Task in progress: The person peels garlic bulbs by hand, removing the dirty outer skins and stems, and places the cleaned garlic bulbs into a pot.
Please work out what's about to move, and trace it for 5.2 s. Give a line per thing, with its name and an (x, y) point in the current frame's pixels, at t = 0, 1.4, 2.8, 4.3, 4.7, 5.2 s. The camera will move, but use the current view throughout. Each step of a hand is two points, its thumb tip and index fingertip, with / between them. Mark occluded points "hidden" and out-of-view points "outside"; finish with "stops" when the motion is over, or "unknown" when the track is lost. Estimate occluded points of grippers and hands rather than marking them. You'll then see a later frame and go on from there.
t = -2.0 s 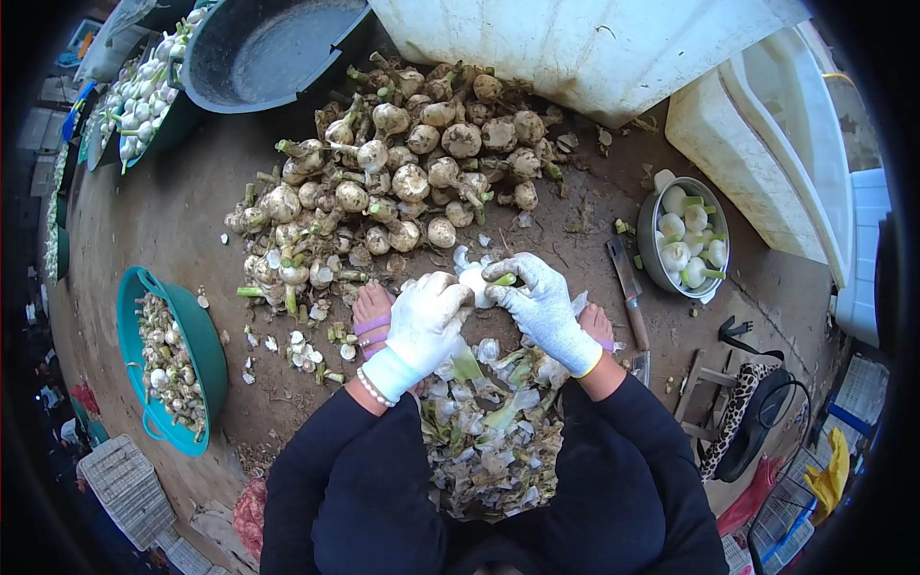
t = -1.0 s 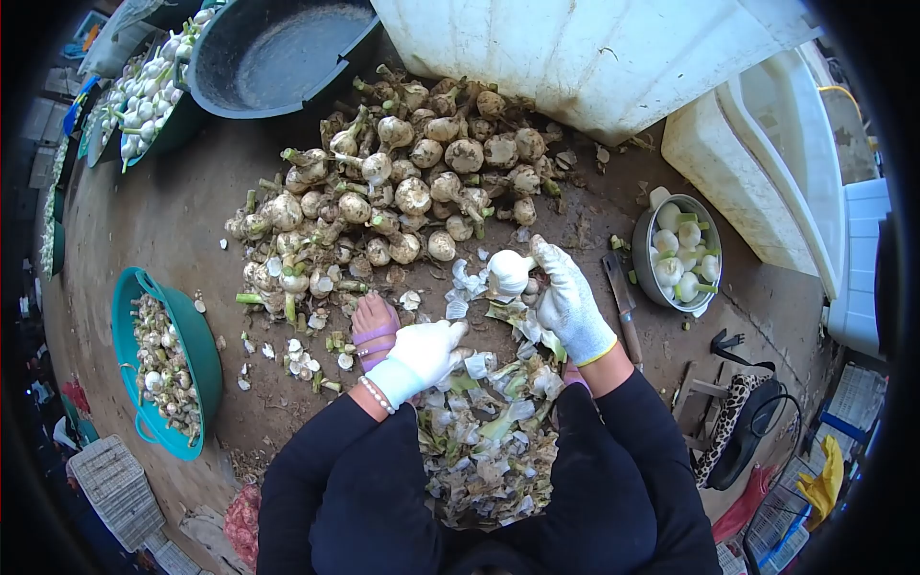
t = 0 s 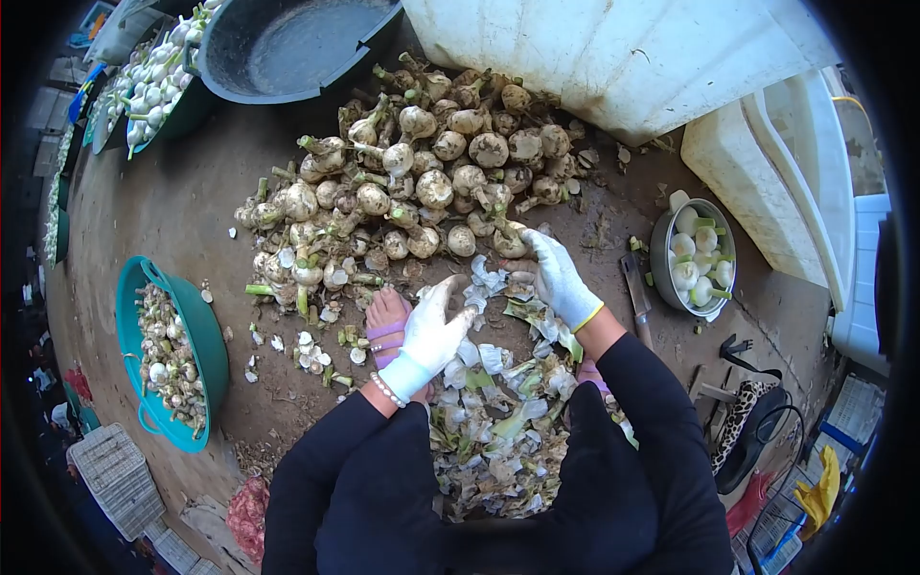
small dirty garlic bulb: (509, 241) (474, 295) (494, 304) hidden hidden hidden
garlic bulb with green stem: (546, 190) (546, 190) (546, 190) (525, 244) (472, 303) (470, 298)
left hand: (476, 316)/(465, 283) (475, 318)/(466, 272) (490, 322)/(494, 294) (484, 318)/(474, 289) (485, 313)/(455, 278) (473, 305)/(459, 275)
right hand: (527, 229)/(512, 232) (494, 288)/(491, 277) (515, 309)/(511, 290) (531, 236)/(529, 231) (504, 271)/(506, 268) (515, 287)/(505, 279)

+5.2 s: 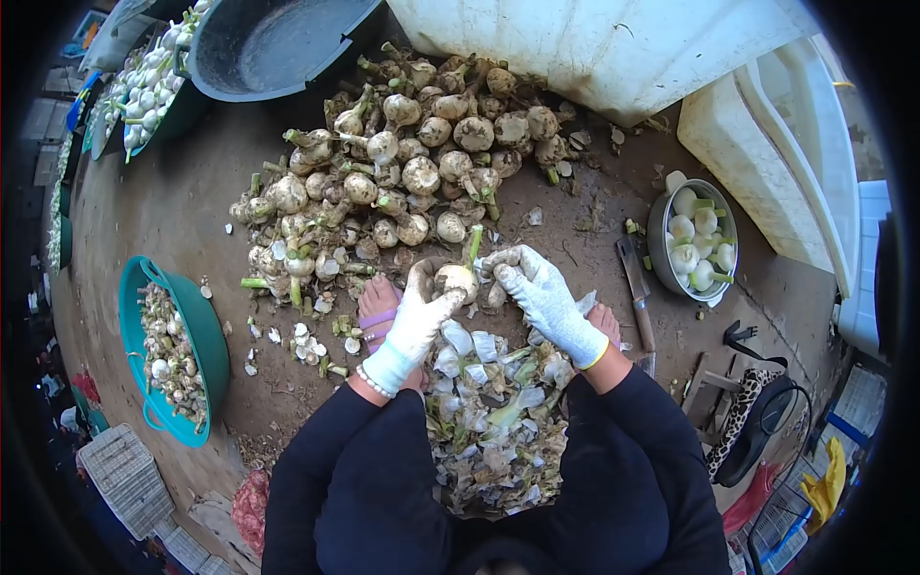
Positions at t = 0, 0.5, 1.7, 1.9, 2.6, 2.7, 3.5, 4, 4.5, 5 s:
garlic bulb with green stem: (456, 283) (457, 278) (469, 297) (484, 281) (486, 294) (487, 287) (510, 268) (503, 265) (489, 273) (474, 301)
left hand: (458, 290)/(445, 260) (455, 284)/(447, 257) (464, 287)/(462, 258) (446, 285)/(451, 265) (469, 305)/(473, 292) (460, 313)/(469, 295) (491, 321)/(474, 297) (470, 298)/(456, 292) (441, 276)/(436, 283) (461, 287)/(457, 281)
right hand: (498, 270)/(489, 262) (505, 268)/(499, 261) (487, 293)/(484, 270) (506, 277)/(503, 261) (500, 299)/(496, 275) (507, 289)/(505, 268) (550, 244)/(538, 260) (540, 244)/(520, 267) (521, 253)/(504, 272) (502, 281)/(496, 304)

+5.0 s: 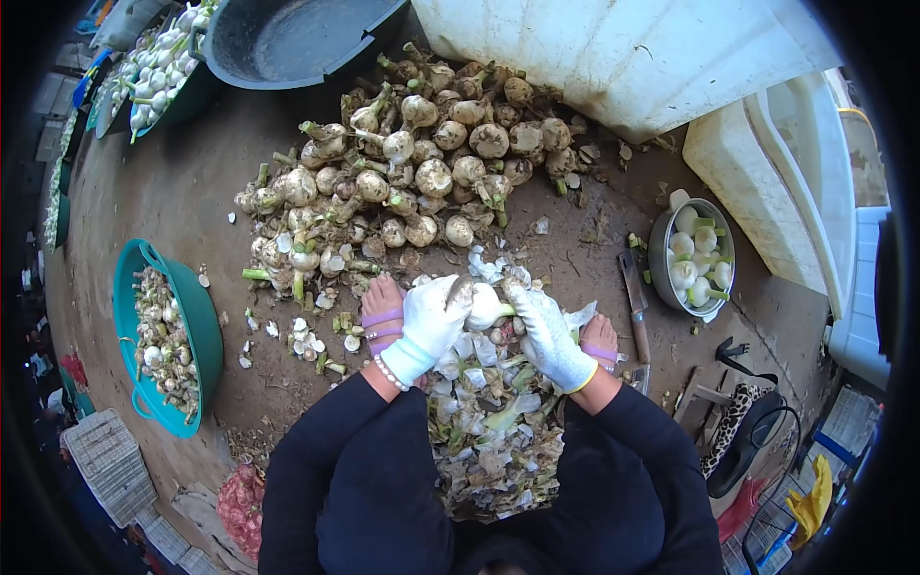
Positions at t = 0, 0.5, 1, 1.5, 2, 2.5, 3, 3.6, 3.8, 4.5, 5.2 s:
large garlic bulb with thick stem: (421, 230) (421, 230) (423, 232) (471, 273) (469, 280) (475, 285) (476, 299) (477, 308) (488, 325) (523, 262) (495, 284)
left hand: (472, 290)/(467, 284) (437, 279)/(418, 255) (432, 247)/(405, 220) (465, 281)/(464, 248) (467, 290)/(461, 256) (458, 278)/(476, 263) (444, 270)/(489, 289) (445, 272)/(498, 298) (471, 294)/(512, 307) (484, 338)/(489, 316) (481, 310)/(486, 294)

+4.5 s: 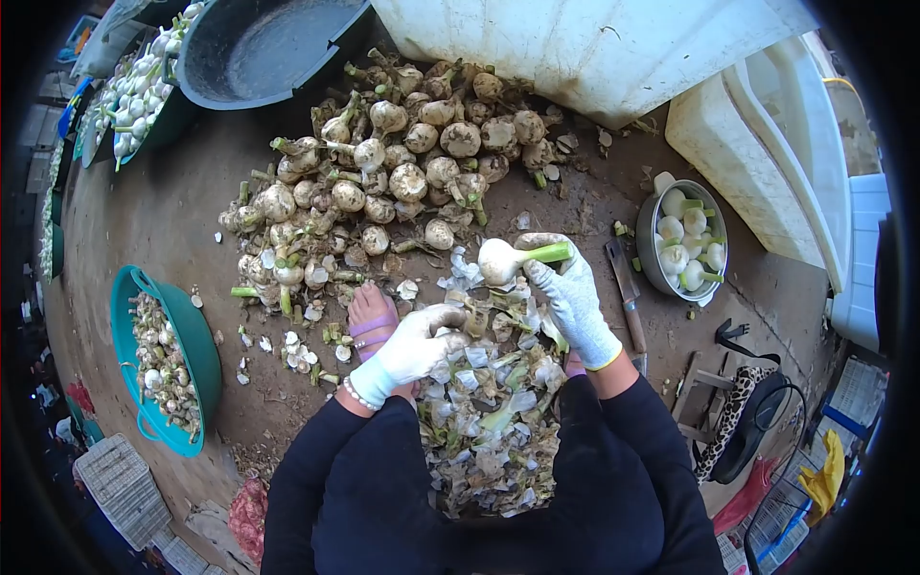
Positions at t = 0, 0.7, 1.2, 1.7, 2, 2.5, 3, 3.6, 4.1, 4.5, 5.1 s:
large garlic bulb with thick stem: (499, 262) (471, 286) (503, 278) (485, 291) (472, 313) (470, 304) (533, 269) hidden hidden hidden hidden
garlic bulb with long thin stem: (469, 188) (469, 188) (469, 188) (469, 188) (469, 188) (469, 188) (469, 188) (469, 188) (470, 185) (434, 276) (449, 282)
left hand: (465, 341)/(470, 318) (459, 313)/(462, 298) (472, 341)/(465, 321) (479, 314)/(451, 288) (460, 300)/(448, 293) (454, 283)/(444, 292) (452, 294)/(456, 282) (444, 298)/(444, 288) (439, 297)/(432, 282) (450, 298)/(424, 255) (456, 301)/(438, 263)
right hand: (526, 263)/(527, 241) (488, 300)/(489, 276) (523, 255)/(529, 261) (508, 266)/(513, 278) (493, 283)/(495, 296) (486, 299)/(497, 295) (569, 240)/(539, 248) (477, 157)/(474, 133) (470, 207)/(478, 187) (503, 249)/(494, 243) (486, 278)/(475, 270)

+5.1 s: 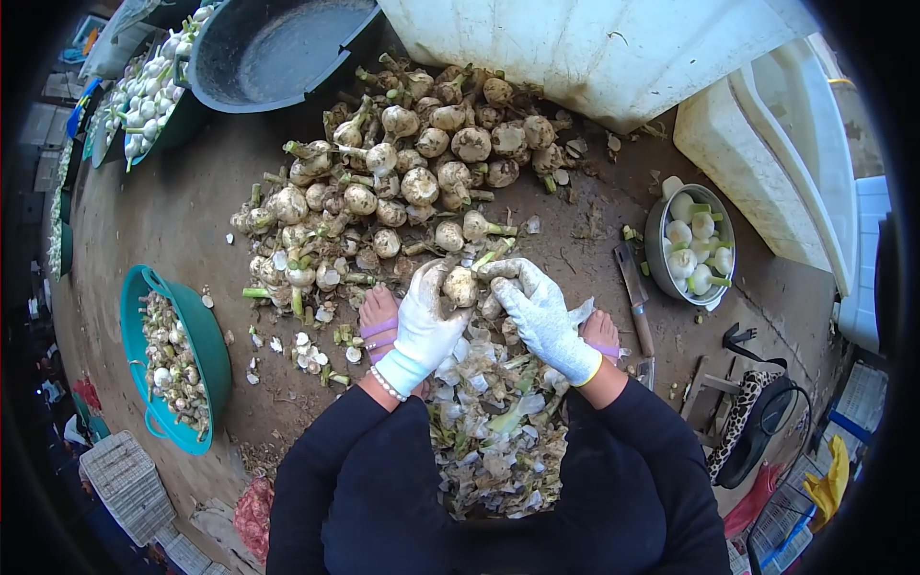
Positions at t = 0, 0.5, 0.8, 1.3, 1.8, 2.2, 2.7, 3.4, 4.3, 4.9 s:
garlic bulb with long thin stem: (460, 285) (454, 281) (467, 286) (482, 290) (478, 292) (472, 303) (492, 272) (500, 273) (477, 301) (583, 8)
left hand: (466, 304)/(449, 266) (464, 302)/(441, 265) (468, 307)/(452, 263) (467, 310)/(469, 272) (448, 297)/(476, 268) (448, 293)/(445, 262) (470, 321)/(473, 301) (470, 335)/(473, 322) (466, 293)/(454, 288) (459, 317)/(446, 310)
right hand: (497, 281)/(486, 274) (497, 289)/(488, 280) (497, 273)/(496, 258) (500, 281)/(494, 269) (509, 275)/(498, 250) (506, 281)/(500, 268) (523, 276)/(520, 258) (530, 258)/(532, 254) (513, 275)/(505, 295) (677, 56)/(605, 33)

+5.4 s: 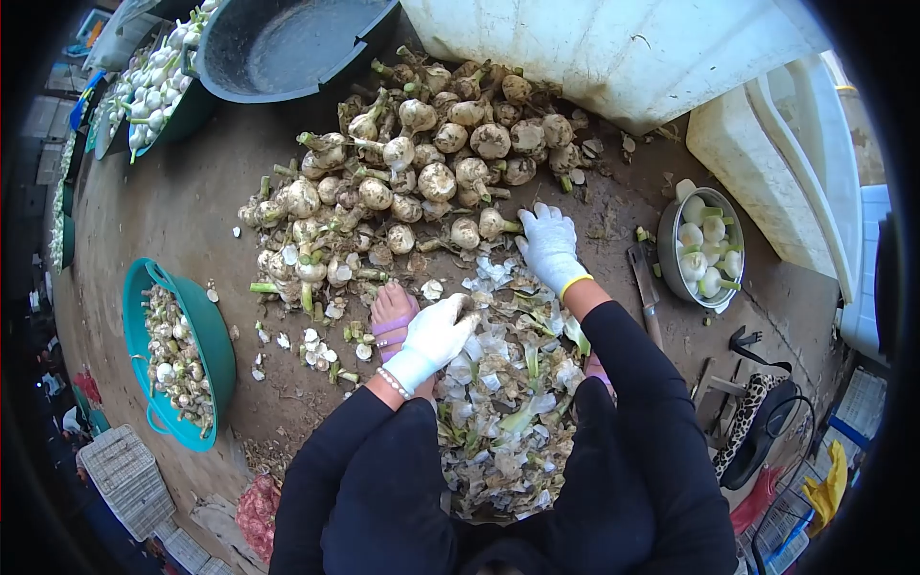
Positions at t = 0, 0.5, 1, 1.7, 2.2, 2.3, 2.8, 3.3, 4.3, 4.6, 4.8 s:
garlic bulb with long green stem: (492, 223) (461, 279) (473, 277) (472, 281) (481, 280) (484, 279) (483, 283) (494, 298) (512, 285) (515, 295) (571, 254)
left hand: (474, 317)/(466, 303) (468, 297)/(453, 256) (482, 296)/(463, 253) (483, 298)/(462, 259) (484, 301)/(471, 258) (482, 304)/(480, 261) (493, 300)/(466, 259) (489, 300)/(496, 275) (496, 312)/(496, 279) (491, 315)/(501, 298) (486, 348)/(493, 335)
right hand: (521, 233)/(527, 219) (510, 271)/(510, 256) (512, 280)/(502, 267) (514, 295)/(500, 283) (511, 275)/(501, 266) (507, 273)/(497, 268) (514, 277)/(506, 264) (524, 274)/(517, 263) (533, 288)/(534, 270) (533, 287)/(536, 274) (599, 236)/(587, 245)

